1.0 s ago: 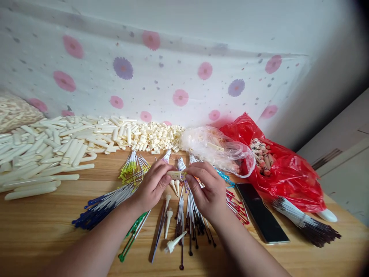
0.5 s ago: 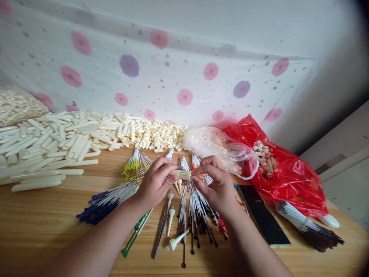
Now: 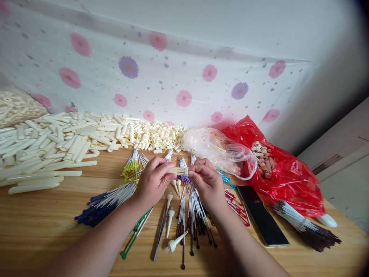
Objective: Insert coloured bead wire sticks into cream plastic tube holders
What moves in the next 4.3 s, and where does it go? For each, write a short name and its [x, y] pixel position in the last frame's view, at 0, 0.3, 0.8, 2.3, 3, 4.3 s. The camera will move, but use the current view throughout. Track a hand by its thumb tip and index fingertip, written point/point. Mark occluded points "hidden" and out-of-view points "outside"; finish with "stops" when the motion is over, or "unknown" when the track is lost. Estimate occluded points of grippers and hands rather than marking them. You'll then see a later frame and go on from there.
cream slotted plastic tube holder: [178, 171] [176, 167] [144, 153] [171, 175] [172, 183] [176, 186]
pink-tipped stick: hidden hidden hidden [182, 181] [215, 191] [193, 187]
left hand: [175, 174]/[176, 167] [171, 168]/[172, 164] [154, 153]/[153, 155] [182, 181]/[178, 186] [183, 182]/[177, 185] [184, 186]/[178, 188]
right hand: [190, 172]/[187, 176] [195, 170]/[190, 167] [177, 168]/[174, 169] [186, 179]/[186, 177] [238, 196]/[242, 194] [201, 194]/[200, 195]

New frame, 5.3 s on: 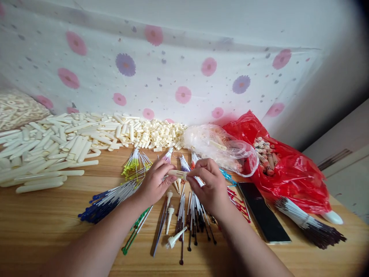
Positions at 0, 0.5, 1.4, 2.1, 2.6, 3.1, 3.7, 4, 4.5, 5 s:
cream slotted plastic tube holder: [177, 174] [176, 172] [166, 163] [167, 165] [179, 186] [184, 201] [169, 174] [168, 173] [171, 180] [175, 184]
purple-tipped stick: hidden hidden hidden hidden [185, 175] [188, 185] [179, 180] [179, 182] [212, 194] [188, 184]
left hand: [178, 176]/[177, 170] [175, 173]/[174, 167] [170, 167]/[168, 168] [170, 167]/[170, 168] [178, 182]/[182, 182] [184, 190]/[187, 190] [179, 177]/[180, 180] [182, 181]/[181, 184] [180, 178]/[180, 180] [183, 181]/[181, 184]
right hand: [190, 176]/[187, 177] [188, 172]/[185, 175] [194, 169]/[191, 171] [197, 174]/[189, 169] [192, 191]/[187, 176] [191, 190]/[187, 178] [188, 175]/[183, 166] [186, 178]/[184, 176] [229, 208]/[231, 203] [195, 192]/[189, 190]

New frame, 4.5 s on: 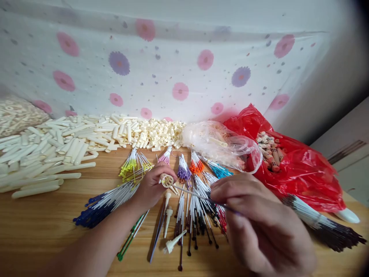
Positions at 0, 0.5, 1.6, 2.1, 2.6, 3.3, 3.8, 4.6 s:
cream slotted plastic tube holder: [167, 181] [171, 185] [174, 173] [173, 173] [154, 160] [152, 165] [153, 166] [159, 175]
purple-tipped stick: [205, 199] [180, 186] [180, 173] [179, 173] hidden hidden hidden hidden
metal tweezers: [157, 232] [157, 232] [157, 232] [157, 232] [157, 232] [157, 232] [157, 232] [216, 183]
cream cone-shaped plastic piece: [174, 242] [174, 242] [174, 242] [174, 242] [174, 242] [171, 235] [176, 207] [176, 207]
left hand: [176, 179]/[176, 181] [179, 182]/[178, 185] [170, 174]/[170, 166] [172, 175]/[171, 167] [162, 167]/[165, 168] [167, 167]/[163, 174] [167, 167]/[163, 173] [173, 174]/[167, 178]
right hand: [225, 214]/[225, 210] [188, 195]/[180, 193] [186, 174]/[183, 175] [186, 175]/[181, 176] [188, 192]/[185, 198] [178, 237]/[177, 236] [177, 199]/[179, 201] [211, 191]/[218, 185]

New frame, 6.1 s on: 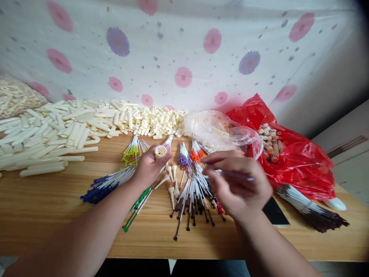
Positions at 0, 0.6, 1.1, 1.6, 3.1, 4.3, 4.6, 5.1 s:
cream slotted plastic tube holder: [160, 152] [149, 147] [160, 161] [160, 160] [163, 164] [175, 163] [176, 161] [176, 160]
orange-tipped stick: hidden hidden hidden [195, 153] [185, 157] [184, 164] [182, 162] [180, 160]
metal tweezers: [231, 173] [155, 210] stops
left hand: [172, 154]/[169, 157] [164, 149]/[164, 152] [172, 159]/[170, 163] [172, 158]/[170, 162] [176, 161]/[177, 159] [178, 167]/[180, 157] [175, 164]/[178, 155] [174, 160]/[176, 155]
right hand: [205, 177]/[206, 178] [199, 160]/[194, 161] [196, 150]/[197, 152] [201, 156]/[197, 155] [199, 152]/[198, 155] [190, 168]/[184, 166] [191, 166]/[185, 163] [189, 158]/[185, 162]

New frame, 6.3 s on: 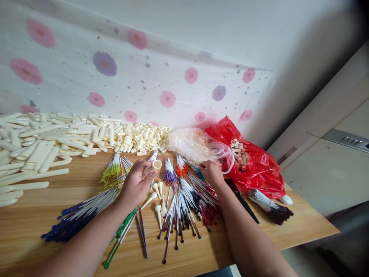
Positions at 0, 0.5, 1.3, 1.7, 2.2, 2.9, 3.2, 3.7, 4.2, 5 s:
cream slotted plastic tube holder: [153, 167] [153, 166] [137, 168] [130, 165] [131, 166] [147, 176] [154, 183] [158, 187] [163, 178] [164, 175]
light-blue-tipped stick: hidden [207, 171] [192, 162] [151, 169] [152, 167] [190, 162] [186, 188] [178, 188] [171, 179] [166, 175]
left hand: [157, 170]/[155, 170] [157, 170]/[155, 170] [156, 170]/[156, 170] [154, 166]/[152, 169] [157, 168]/[154, 169] [161, 174]/[161, 174] [162, 175]/[162, 177] [165, 180]/[166, 181] [168, 182]/[168, 172] [165, 179]/[163, 169]
right hand: [202, 167]/[201, 167] [214, 173]/[209, 173] [192, 170]/[193, 172] [158, 186]/[161, 178] [163, 183]/[166, 183] [207, 170]/[208, 172] [202, 199]/[201, 194] [184, 191]/[182, 194] [176, 182]/[173, 180] [176, 178]/[169, 177]

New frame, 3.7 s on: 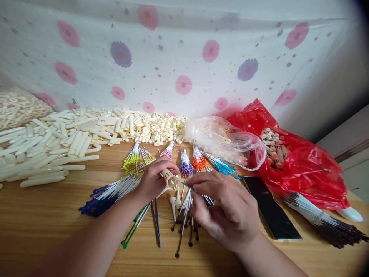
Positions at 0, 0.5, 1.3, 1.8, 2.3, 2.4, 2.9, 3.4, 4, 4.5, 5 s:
cream slotted plastic tube holder: [170, 178] [175, 170] [176, 167] [174, 165] [193, 227] [197, 246] [165, 212] [160, 201] [154, 158] [158, 164] [165, 175]
light-blue-tipped stick: [188, 186] [182, 172] [178, 167] [176, 165] hidden hidden hidden hidden hidden hidden hidden
dark-blue-tipped stick: hidden hidden hidden hidden hidden hidden hidden hidden [170, 165] [174, 175] [197, 195]
left hand: [178, 172]/[178, 174] [180, 175]/[180, 164] [177, 171]/[175, 160] [175, 169]/[174, 160] [197, 210]/[189, 213] [202, 229]/[190, 231] [171, 205]/[166, 208] [169, 196]/[164, 201] [174, 164]/[173, 169] [176, 170]/[177, 177] [177, 170]/[177, 175]
right hand: [195, 190]/[191, 195] [188, 176]/[184, 174] [188, 172]/[179, 171] [187, 176]/[178, 168] [174, 171]/[172, 172] [155, 183]/[154, 186] [108, 185]/[115, 187] [105, 180]/[106, 185] [173, 162]/[174, 163] [181, 163]/[180, 162] [217, 209]/[214, 206]

